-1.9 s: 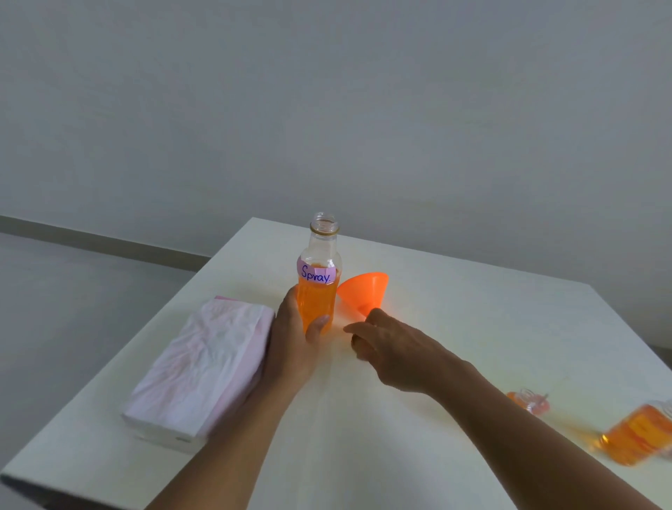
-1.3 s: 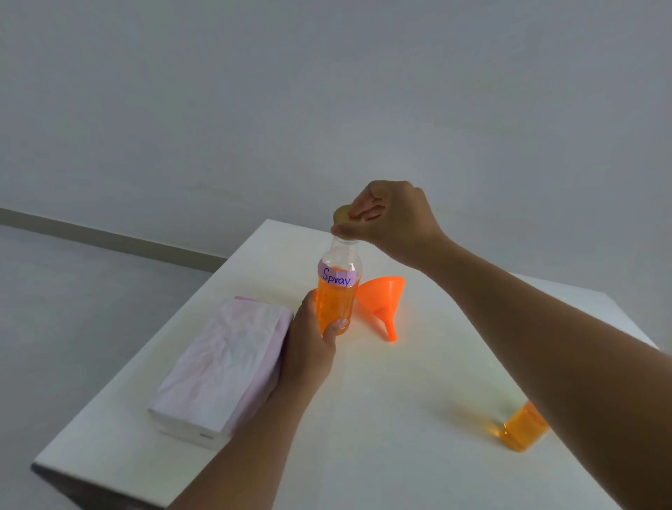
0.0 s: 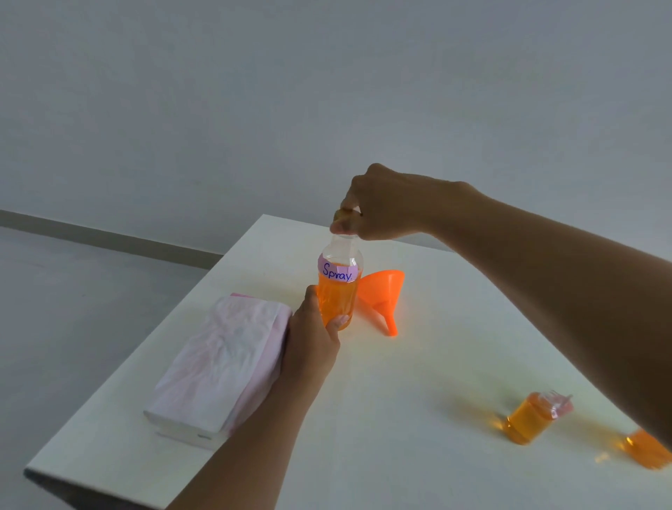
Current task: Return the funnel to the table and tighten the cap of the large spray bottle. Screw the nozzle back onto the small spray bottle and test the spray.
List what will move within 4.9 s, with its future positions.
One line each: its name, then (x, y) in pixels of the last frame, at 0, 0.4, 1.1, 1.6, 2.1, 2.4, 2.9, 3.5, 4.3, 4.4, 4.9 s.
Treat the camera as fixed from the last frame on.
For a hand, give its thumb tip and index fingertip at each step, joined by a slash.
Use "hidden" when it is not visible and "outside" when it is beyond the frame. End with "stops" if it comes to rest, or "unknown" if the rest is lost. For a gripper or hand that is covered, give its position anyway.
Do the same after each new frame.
shorter small spray bottle: (529, 420) (529, 420) (529, 420) (529, 420) (527, 411) (495, 393) (483, 389) (509, 416) (525, 424) (528, 425) (533, 434)
pink spray nozzle with short tube: (563, 407) (563, 407) (563, 407) (563, 407) (563, 408) (584, 393) (645, 414) (571, 413) (590, 419) (590, 419) (592, 440)
left hand: (346, 313)/(317, 286) (345, 314)/(313, 286) (359, 362)/(341, 327) (513, 436)/(503, 377) (546, 430)/(529, 396) (516, 414)/(491, 367) (499, 411)/(484, 366) (516, 436)/(522, 394) (537, 445)/(535, 403) (541, 447)/(536, 405) (546, 456)/(538, 409)
right hand: (335, 224)/(345, 224) (338, 222)/(353, 225) (474, 256)/(465, 239) (639, 397)/(616, 360) (553, 407)/(559, 411) (583, 390)/(578, 396) (621, 413)/(624, 402) (566, 423)/(555, 402) (582, 438)/(580, 398) (579, 429)/(583, 419) (583, 415)/(593, 440)

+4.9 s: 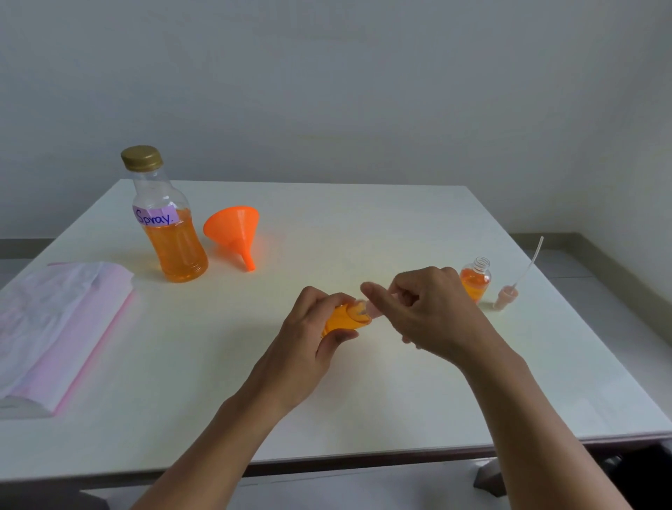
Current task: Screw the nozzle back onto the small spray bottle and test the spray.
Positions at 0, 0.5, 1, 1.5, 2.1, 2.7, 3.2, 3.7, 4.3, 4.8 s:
shorter small spray bottle: (344, 319) (348, 320) (355, 310) (342, 297) (350, 301) stops
taller small spray bottle: (476, 280) (476, 280) (476, 280) (476, 280) (476, 280) (476, 280) (430, 333) (341, 360) (356, 359) (377, 365)
pink spray nozzle with short tube: (374, 308) (382, 305) (379, 279) (347, 263) (352, 276) stops
pale pink spray nozzle with long tube: (507, 295) (507, 295) (507, 295) (507, 295) (507, 295) (507, 295) (535, 276) (458, 292) (476, 304) (432, 331)
clear cap of taller spray bottle: hidden hidden hidden hidden hidden hidden hidden hidden (494, 302) (442, 327)
clear cap of shorter spray bottle: hidden hidden (386, 270) (350, 250) (353, 266) stops
left hand: (353, 333)/(350, 297) (358, 329)/(354, 302) (365, 320)/(368, 302) (353, 302)/(344, 284) (376, 351)/(340, 321) (493, 317)/(455, 271) (448, 352)/(430, 310) (361, 372)/(356, 336) (378, 385)/(371, 330) (395, 381)/(394, 335)
right hand: (362, 289)/(384, 309) (375, 307)/(374, 304) (367, 286)/(365, 289) (359, 287)/(366, 255) (453, 345)/(466, 350) (496, 298)/(519, 285) (523, 270)/(510, 251) (450, 297)/(442, 282) (453, 320)/(447, 294) (403, 341)/(416, 335)

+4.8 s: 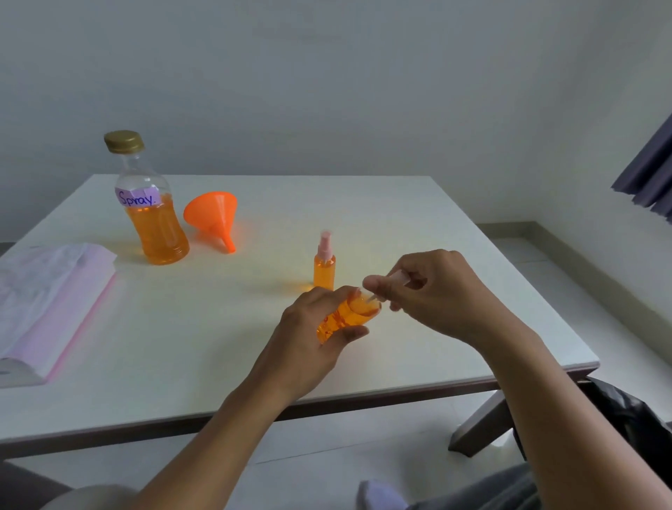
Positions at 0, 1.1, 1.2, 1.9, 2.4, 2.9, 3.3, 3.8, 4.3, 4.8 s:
taller small spray bottle: (348, 314) (345, 301) (348, 300) (342, 294) (344, 294) (355, 299) (354, 303) (366, 287) (378, 273) (394, 261)
pale pink spray nozzle with long tube: (393, 281) (378, 270) (378, 266) (366, 258) (369, 260) (381, 265) (361, 254) (372, 248) (382, 243) (398, 239)
clear cap of taller spray bottle: (401, 277) (387, 262) (388, 257) (373, 248) (377, 248) (397, 245) (420, 273) (415, 285) (440, 268) (459, 251)
left hand: (365, 329)/(362, 290) (366, 311)/(360, 279) (367, 310)/(361, 279) (365, 304)/(354, 273) (367, 305)/(362, 275) (379, 310)/(374, 281) (380, 301)/(353, 275) (384, 281)/(363, 226) (392, 265)/(384, 219) (408, 247)/(403, 220)
right hand: (368, 287)/(381, 288) (370, 272)/(368, 259) (366, 266)/(372, 256) (358, 266)/(362, 252) (364, 253)/(365, 245) (391, 244)/(385, 251) (415, 276)/(411, 270) (405, 291)/(402, 283) (429, 271)/(427, 263) (447, 256)/(444, 247)

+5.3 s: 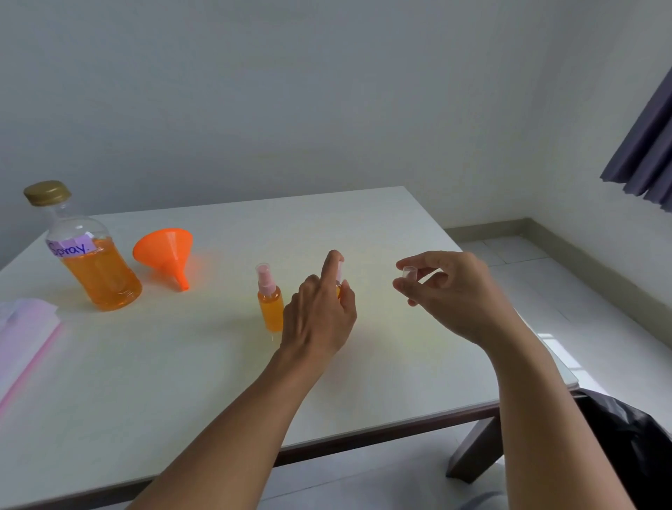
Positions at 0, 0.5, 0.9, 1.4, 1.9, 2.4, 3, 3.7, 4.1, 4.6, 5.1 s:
shorter small spray bottle: (271, 309) (271, 309) (271, 309) (271, 309) (271, 309) (258, 316) (243, 321) (252, 322) (256, 331) (255, 341) (230, 319)
taller small spray bottle: (339, 292) (330, 314) (299, 313) (144, 310) (79, 315) (86, 319) stops
pink spray nozzle with short tube: (266, 280) (266, 280) (266, 280) (266, 280) (266, 280) (260, 282) (260, 291) (274, 303) (258, 289) (250, 292) (241, 294)
pale pink spray nozzle with long tube: (340, 271) (346, 284) (316, 286) (131, 259) (60, 278) (62, 284) stops
clear cap of taller spray bottle: (410, 273) (373, 259) (325, 272) (129, 245) (57, 268) (59, 273) stops
clear cap of shorter spray bottle: (264, 270) (264, 270) (264, 270) (264, 270) (264, 270) (256, 275) (264, 281) (287, 283) (331, 260) (327, 274) (328, 271)
left hand: (346, 277)/(341, 255) (365, 305)/(342, 291) (333, 313)/(315, 287) (152, 276)/(145, 274) (93, 282)/(79, 288) (102, 289)/(59, 277) (255, 334)/(242, 292) (260, 332)/(262, 296) (261, 329)/(247, 270) (251, 310)/(246, 269) (253, 301)/(253, 277)
right hand: (400, 278)/(398, 268) (372, 270)/(370, 247) (332, 279)/(321, 260) (282, 267)/(281, 239) (249, 285)/(255, 295) (242, 291)/(249, 301) (259, 294)/(248, 297) (277, 284)/(269, 294) (322, 265)/(318, 267) (316, 280)/(320, 279) (318, 277)/(321, 278)

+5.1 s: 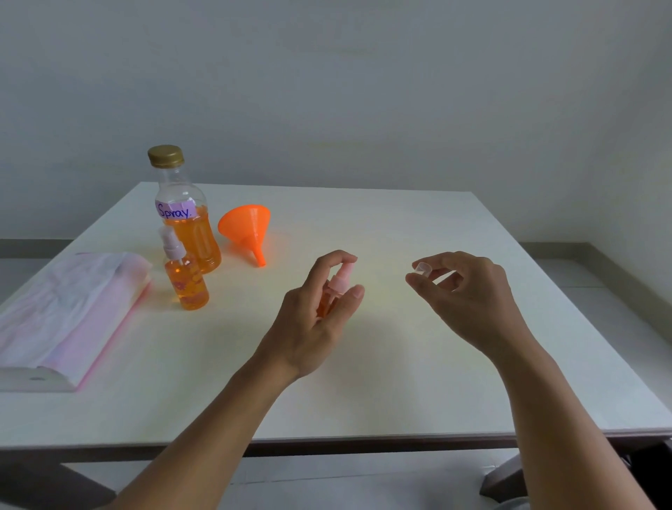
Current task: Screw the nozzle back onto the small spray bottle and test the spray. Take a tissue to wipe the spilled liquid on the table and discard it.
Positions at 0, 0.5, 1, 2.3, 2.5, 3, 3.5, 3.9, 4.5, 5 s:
shorter small spray bottle: (327, 302) (370, 282) (367, 279) (198, 309) (164, 323) (172, 322) stops
pink spray nozzle with short tube: (340, 279) (385, 263) (378, 261) (192, 270) (157, 289) stops
clear cap of shorter spray bottle: (423, 269) (459, 253) (454, 252) (190, 257) (152, 276) (154, 282) stops
white tissue sheet: (58, 307) (58, 307) (58, 307) (58, 307) (58, 307) (58, 307) (58, 307) (54, 293) (222, 428) (388, 344)
left hand: (357, 288)/(358, 264) (390, 264)/(388, 263) (392, 263)/(376, 260) (221, 289)/(206, 286) (190, 300)/(175, 304) (147, 333)/(104, 287) (63, 328)/(53, 334) (26, 318)/(28, 340) (226, 368)/(260, 380) (347, 327)/(350, 304)
right hand: (415, 274)/(418, 275) (453, 256)/(453, 255) (448, 255)/(449, 243) (366, 280)/(359, 263) (347, 298)/(333, 287) (271, 351)/(258, 344) (271, 359)/(261, 352) (265, 359)/(256, 351) (275, 428)/(249, 375) (411, 334)/(410, 322)

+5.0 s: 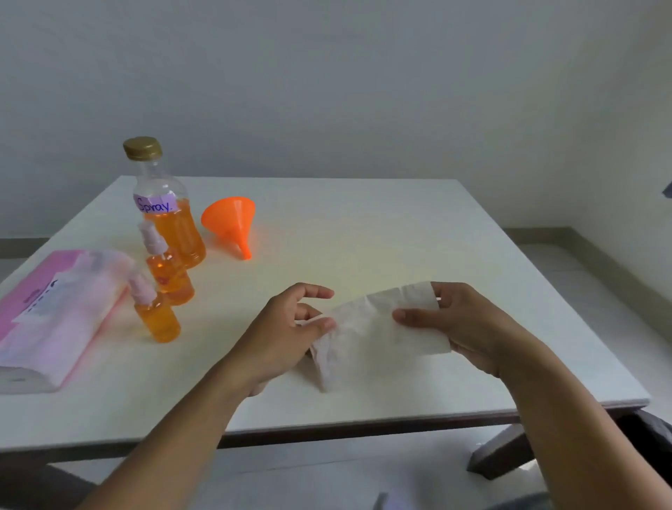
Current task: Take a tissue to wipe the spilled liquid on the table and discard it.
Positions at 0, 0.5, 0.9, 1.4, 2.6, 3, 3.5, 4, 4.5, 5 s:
white tissue sheet: (376, 331) (390, 306) (382, 292) (373, 283) (334, 257) (397, 278) (389, 247) (348, 277) (398, 258) (289, 271)
left hand: (335, 316)/(337, 293) (343, 294)/(336, 278) (292, 312)/(279, 286) (286, 314)/(270, 277) stops
right hand: (398, 320)/(397, 309) (415, 268)/(445, 234) (363, 285)/(402, 267) (372, 282)/(407, 268) (337, 284)/(344, 262) (413, 301)/(406, 272) (378, 268)/(386, 254) (363, 310)/(355, 280) (407, 287)/(409, 259) (307, 302)/(301, 271)

